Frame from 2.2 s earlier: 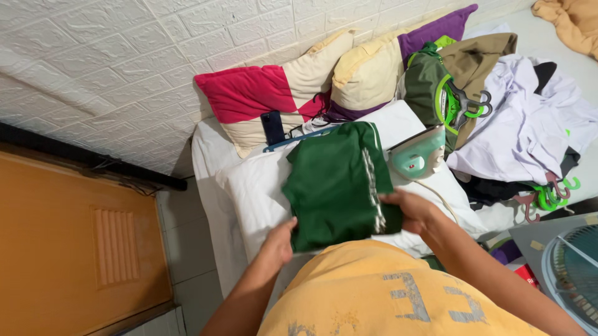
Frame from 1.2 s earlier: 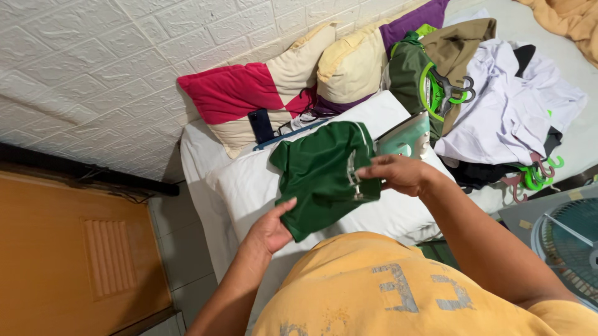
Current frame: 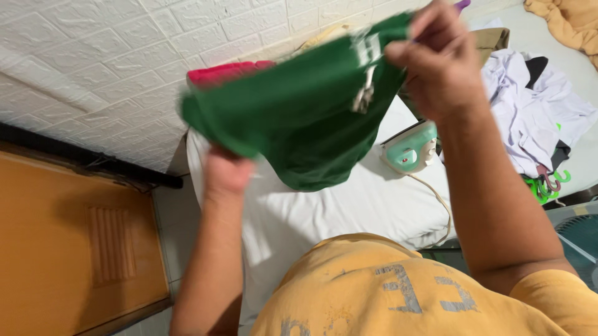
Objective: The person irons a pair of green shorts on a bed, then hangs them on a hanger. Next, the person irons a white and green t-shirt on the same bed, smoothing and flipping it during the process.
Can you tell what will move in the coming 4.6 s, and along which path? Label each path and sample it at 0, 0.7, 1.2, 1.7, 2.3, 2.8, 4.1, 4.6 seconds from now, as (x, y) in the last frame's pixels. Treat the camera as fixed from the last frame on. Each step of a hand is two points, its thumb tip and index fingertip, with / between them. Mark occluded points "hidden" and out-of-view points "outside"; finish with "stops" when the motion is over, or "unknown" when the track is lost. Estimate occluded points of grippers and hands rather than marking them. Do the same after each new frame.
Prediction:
green track pants with white lettering: (304, 107) (288, 148) (229, 147) (336, 200) (332, 191) stops
white and green t-shirt: (420, 86) (420, 86) (420, 86) (420, 86) (420, 86) (420, 86) (464, 63) (448, 6)
black plastic hanger: (453, 93) (453, 93) (453, 93) (453, 93) (453, 93) (453, 93) (484, 61) outside
left hand: (225, 125)/(235, 114) (288, 149)/(299, 140) (254, 140)/(262, 135) (297, 241)/(292, 247) (350, 126)/(350, 90) (388, 86)/(406, 57) (437, 29)/(455, 14) outside
right hand: (392, 51)/(412, 40) (345, 181)/(332, 165) (370, 222)/(362, 219) (473, 216)/(474, 216) (446, 145)/(470, 123) (426, 129)/(436, 126) (498, 61)/(492, 57) outside

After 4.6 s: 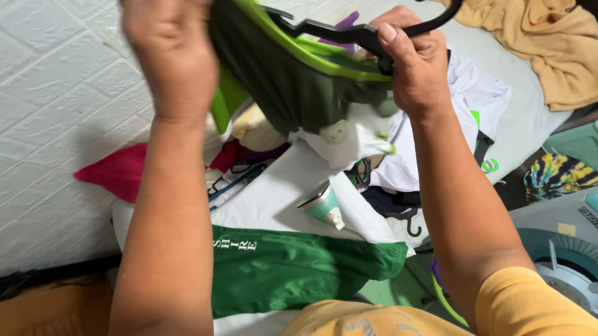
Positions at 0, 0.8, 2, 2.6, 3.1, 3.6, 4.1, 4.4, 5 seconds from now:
green track pants with white lettering: (280, 269) (280, 269) (280, 269) (280, 269) (263, 258) (274, 251) (266, 267) (243, 286) (219, 295)
white and green t-shirt: (308, 93) (317, 123) (217, 148) (263, 179) (254, 193) stops
black plastic hanger: (364, 37) (419, 55) (480, 165) (428, 252) (433, 240) (411, 226) (415, 230) (397, 270) (330, 259)
left hand: outside (225, 108)/(230, 108) (154, 90)/(164, 82) (267, 211)/(262, 203) (302, 251)/(304, 247) (334, 263)/(337, 261) (363, 266)/(365, 238) (360, 274)/(368, 264) (331, 259)/(326, 241)
right hand: (392, 32)/(377, 45) (471, 51)/(450, 40) (522, 173)/(502, 174) (441, 241)/(438, 243) (432, 244)/(430, 243) (395, 229)/(406, 228) (399, 253)/(410, 253) (390, 286)/(403, 285) (336, 278)/(340, 280)

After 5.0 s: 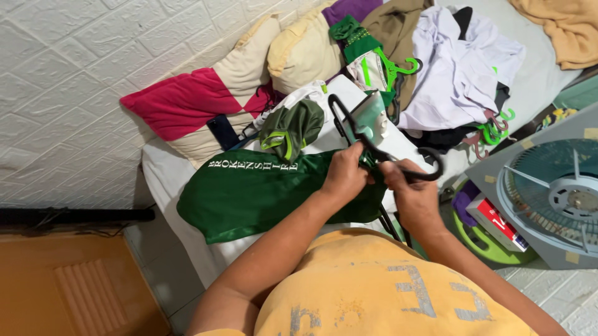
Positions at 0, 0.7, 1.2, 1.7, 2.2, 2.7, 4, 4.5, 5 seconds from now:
green track pants with white lettering: (271, 191) (252, 205) (244, 208) (246, 207) (326, 162) (302, 199) (323, 188) (291, 166) (283, 160)
black plastic hanger: (374, 161) (363, 153) (310, 152) (306, 151) (237, 175) (219, 175) (275, 83) (291, 68) (273, 84)
left hand: (372, 166)/(369, 149) (324, 146)/(334, 143) (301, 133)/(314, 135) (301, 139)/(309, 141) (236, 169)/(238, 169) (224, 152)/(228, 158) (287, 150)/(284, 136) (227, 148)/(231, 142) (246, 135)/(237, 124)
right hand: (385, 167)/(385, 175) (362, 158)/(355, 144) (331, 185)/(325, 166) (332, 162)/(332, 152) (459, 71)/(456, 63) (396, 172)/(416, 165) (304, 100)/(316, 119) (329, 77)/(335, 83) (319, 86)/(329, 68)

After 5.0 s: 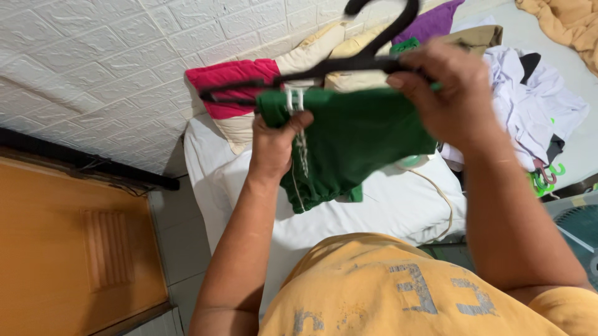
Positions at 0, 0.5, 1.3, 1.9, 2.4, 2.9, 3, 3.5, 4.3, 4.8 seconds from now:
green track pants with white lettering: (350, 135) (351, 99) (375, 122) (426, 138) (499, 143) (595, 140) outside (527, 10) (460, 90) (460, 90)
white and green t-shirt: (351, 109) (351, 109) (351, 109) (351, 109) (351, 109) (351, 109) (351, 109) (351, 109) (360, 102) (430, 72)
black plastic hanger: (350, 67) (345, 4) (386, 4) outside outside outside outside outside (526, 147) (526, 147)
left hand: (306, 113)/(300, 101) (275, 96)/(265, 61) (319, 163)/(317, 139) (297, 201)/(302, 190) (349, 189)/(352, 174) (333, 188)/(332, 181) (323, 184)/(323, 178) (313, 153)/(307, 149) (321, 154)/(319, 151) (346, 105)/(347, 98)
right hand: (393, 77)/(410, 61) (441, 35)/(462, 41) (495, 59)/(492, 64) (584, 87)/(570, 97) unknown

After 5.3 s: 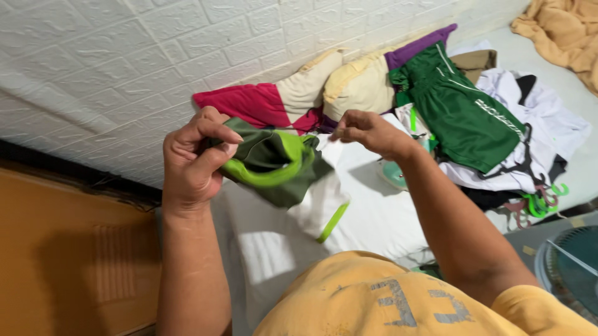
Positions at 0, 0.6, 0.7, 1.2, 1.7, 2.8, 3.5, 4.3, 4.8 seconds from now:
white and green t-shirt: (290, 173) (261, 171) (254, 162) (269, 132) (274, 107) (309, 202) (303, 193) (280, 152) (272, 75)
left hand: (235, 147)/(236, 140) (175, 104)/(172, 93) (166, 93)/(161, 80) (131, 75)/(119, 56) (138, 134)/(126, 117) (266, 271)/(268, 264) (253, 236)/(244, 217) (143, 154)/(142, 147) (41, 43)/(23, 24)
right hand: (337, 139)/(334, 137) (322, 148)/(321, 152) (320, 140)/(320, 139) (347, 102)/(347, 99) (427, 37)/(415, 19) (389, 240)/(402, 230) (369, 230)/(368, 213) (430, 96)/(436, 88) outside

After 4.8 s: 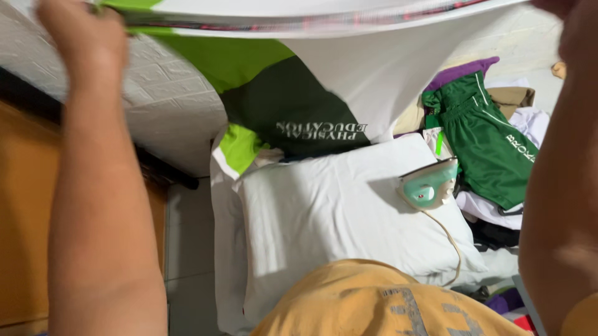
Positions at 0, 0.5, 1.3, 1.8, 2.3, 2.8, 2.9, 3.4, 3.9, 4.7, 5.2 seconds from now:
white and green t-shirt: (318, 79) (319, 103) (339, 222) (332, 230) (328, 221) (333, 228) (334, 233) (330, 223) (328, 224) (334, 227) (337, 229)
teal and white clothes iron: (429, 186) (429, 186) (429, 186) (429, 186) (429, 186) (429, 186) (429, 186) (418, 171) (406, 176) (285, 181) (296, 175)
left hand: (115, 14)/outside (145, 67)/(159, 60) (228, 259)/(239, 262) (281, 318)/(280, 331) (255, 247)/(251, 254) (261, 267)/(251, 263) (262, 280)/(249, 277) (292, 239)/(290, 223) (296, 196)/(292, 177) (252, 196)/(250, 196) (249, 196)/(250, 196)
right hand: outside (516, 28)/(507, 10) (497, 231)/(482, 239) (418, 320)/(425, 319) (412, 243)/(425, 242) (439, 239)/(443, 241) (442, 242)/(445, 244) (417, 198)/(425, 190) (428, 213)/(429, 216) (292, 203)/(300, 203) (298, 202)/(307, 199)

